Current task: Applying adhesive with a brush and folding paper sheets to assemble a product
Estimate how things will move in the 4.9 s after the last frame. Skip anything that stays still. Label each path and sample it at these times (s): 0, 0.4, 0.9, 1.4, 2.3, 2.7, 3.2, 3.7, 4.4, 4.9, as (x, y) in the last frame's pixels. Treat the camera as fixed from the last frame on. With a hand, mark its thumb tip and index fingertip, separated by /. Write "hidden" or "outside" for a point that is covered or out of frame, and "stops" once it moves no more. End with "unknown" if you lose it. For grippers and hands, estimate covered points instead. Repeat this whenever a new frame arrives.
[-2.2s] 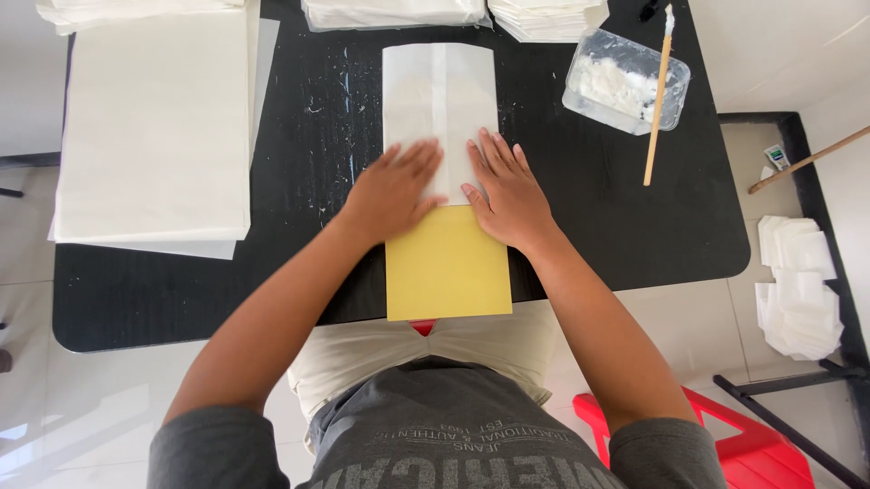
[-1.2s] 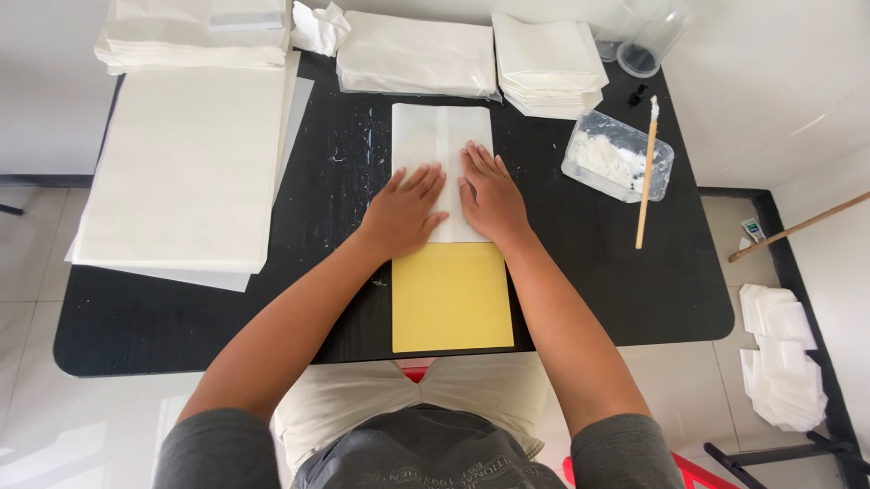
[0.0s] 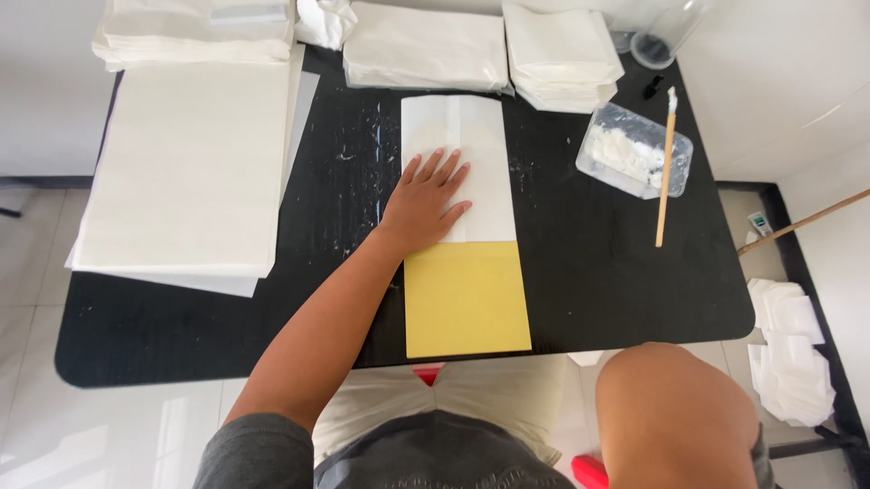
left hand: (471, 204)/(470, 168) (470, 204)/(467, 168) (465, 204)/(466, 165) (470, 213)/(465, 175) (464, 150)/(454, 111) (467, 228)/(471, 180) (455, 277)/(474, 237) (439, 187)/(435, 170) (429, 139)/(415, 122) (428, 138)/(417, 137)
right hand: (476, 268)/(454, 249) (515, 277)/(517, 272) (585, 327)/(607, 325) (454, 147)/(446, 128) (470, 126)/(467, 103) (473, 135)/(467, 107) (461, 153)/(463, 118) (473, 137)/(470, 108) (479, 133)/(488, 127) (477, 133)/(487, 126)

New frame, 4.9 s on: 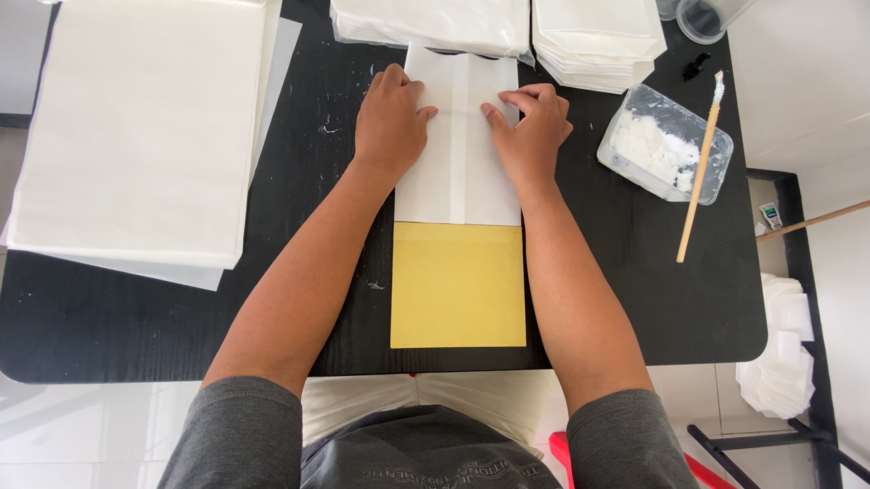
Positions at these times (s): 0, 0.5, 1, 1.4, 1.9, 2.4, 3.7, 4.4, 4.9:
left hand: (429, 108)/(415, 106) (428, 110)/(420, 88) (427, 111)/(439, 84) (434, 134)/(452, 110) (448, 133)/(456, 128) (443, 110)/(455, 122) (473, 172)/(467, 148) (472, 173)/(461, 130) (464, 176)/(463, 157)
right hand: (485, 107)/(498, 98) (486, 107)/(501, 97) (487, 117)/(488, 93) (505, 140)/(473, 110) (506, 133)/(472, 105) (501, 128)/(472, 102) (497, 129)/(472, 104) (469, 128)/(474, 105) (467, 134)/(477, 98)

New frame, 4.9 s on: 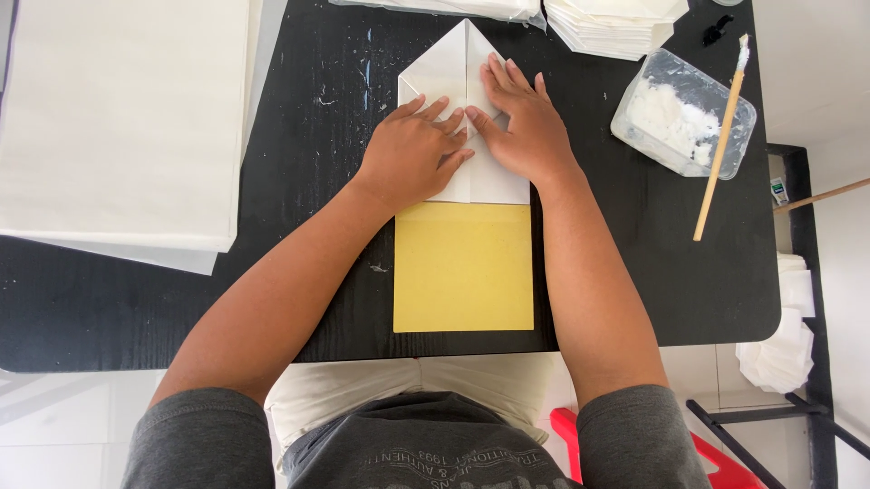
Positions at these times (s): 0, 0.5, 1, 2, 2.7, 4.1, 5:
left hand: (468, 152)/(467, 132) (449, 146)/(455, 136) (486, 119)/(488, 39) (477, 150)/(495, 33) (480, 146)/(504, 46) (462, 186)/(468, 124) (435, 117)/(449, 95)
right hand: (472, 107)/(482, 67) (460, 127)/(484, 65) (457, 132)/(491, 61) (468, 109)/(451, 99) (500, 90)/(521, 47) (470, 123)/(488, 62) (461, 135)/(457, 121)

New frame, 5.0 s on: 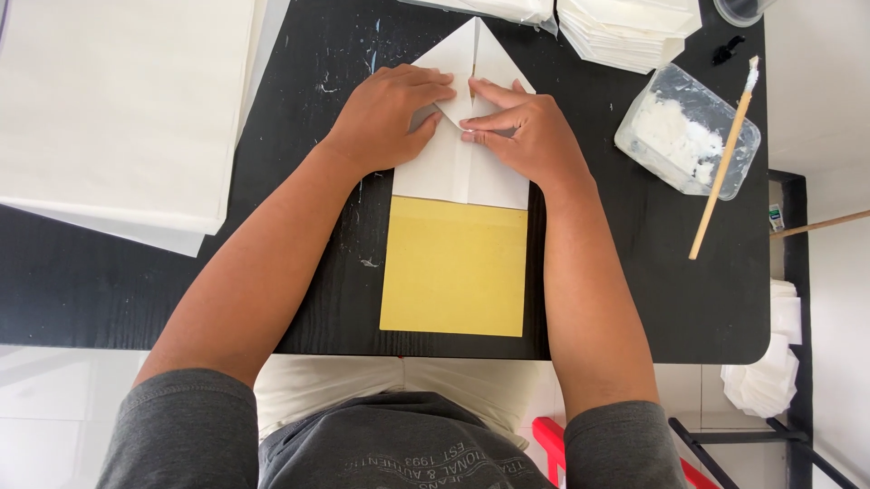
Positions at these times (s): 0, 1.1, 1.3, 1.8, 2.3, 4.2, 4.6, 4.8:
white paper bag wrapped around yellow card: (461, 181) (454, 208) (453, 208) (453, 209) (449, 213) hidden (434, 194) (437, 197)
left hand: (437, 114)/(453, 94) (461, 127)/(455, 126) (461, 121)/(459, 118) (462, 120)/(458, 120) (458, 133)/(463, 119) unknown
right hand: (462, 135)/(459, 120) (467, 117)/(469, 114) (468, 107)/(470, 105) (471, 104)/(474, 98) (485, 94)/(519, 98) (616, 290)/(610, 276) (626, 286)/(617, 275) (631, 287)/(618, 277)

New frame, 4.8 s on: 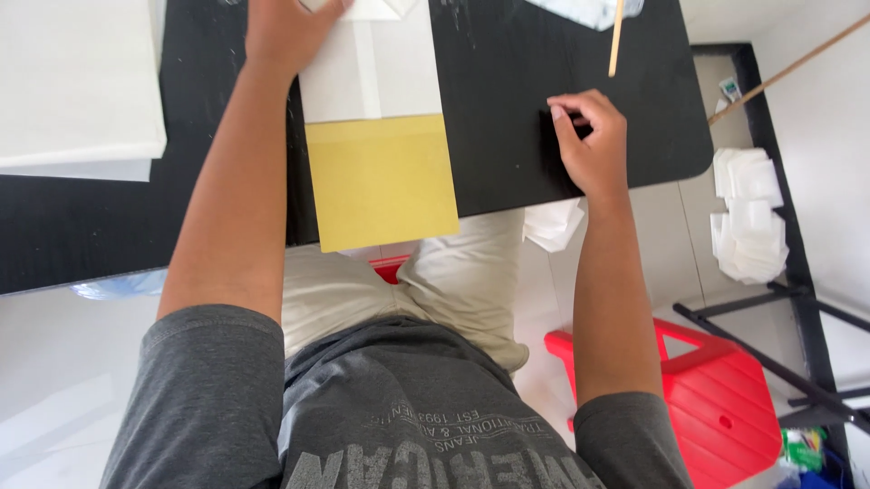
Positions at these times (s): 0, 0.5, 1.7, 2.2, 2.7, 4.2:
white paper bag wrapped around yellow card: (372, 98) (370, 96) (382, 93) (402, 112) (401, 126) (402, 116)
left hand: (348, 3)/outside outside (349, 3)/outside outside outside outside
right hand: (557, 107)/(544, 103) (549, 114)/(541, 111) outside outside (348, 15)/outside outside

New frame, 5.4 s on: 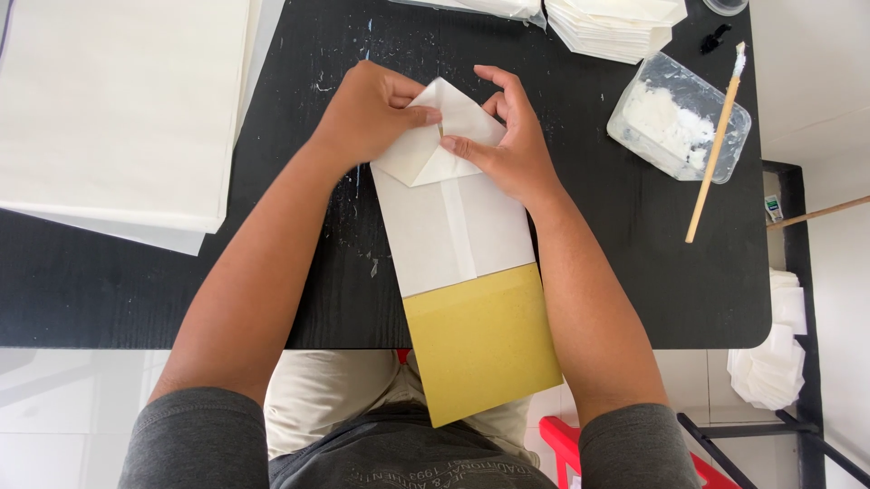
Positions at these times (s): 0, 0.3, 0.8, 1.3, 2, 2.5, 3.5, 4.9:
white paper bag wrapped around yellow card: (465, 254) (465, 254) (464, 253) (469, 251) (468, 250) (469, 247) (455, 229) (454, 241)
left hand: (437, 113)/(407, 111) (458, 122)/(461, 86) (442, 108)/(470, 98) (441, 121)/(478, 109) (453, 124)/(475, 127) (460, 125)/(452, 73) (456, 85)/(453, 102) (431, 86)/(444, 97)
right hand: (442, 139)/(476, 70) (444, 134)/(481, 69) (445, 134)/(480, 70) (450, 129)/(487, 68) (457, 128)/(490, 67) (476, 124)/(494, 66) (478, 98)/(518, 56) (487, 106)/(513, 68)

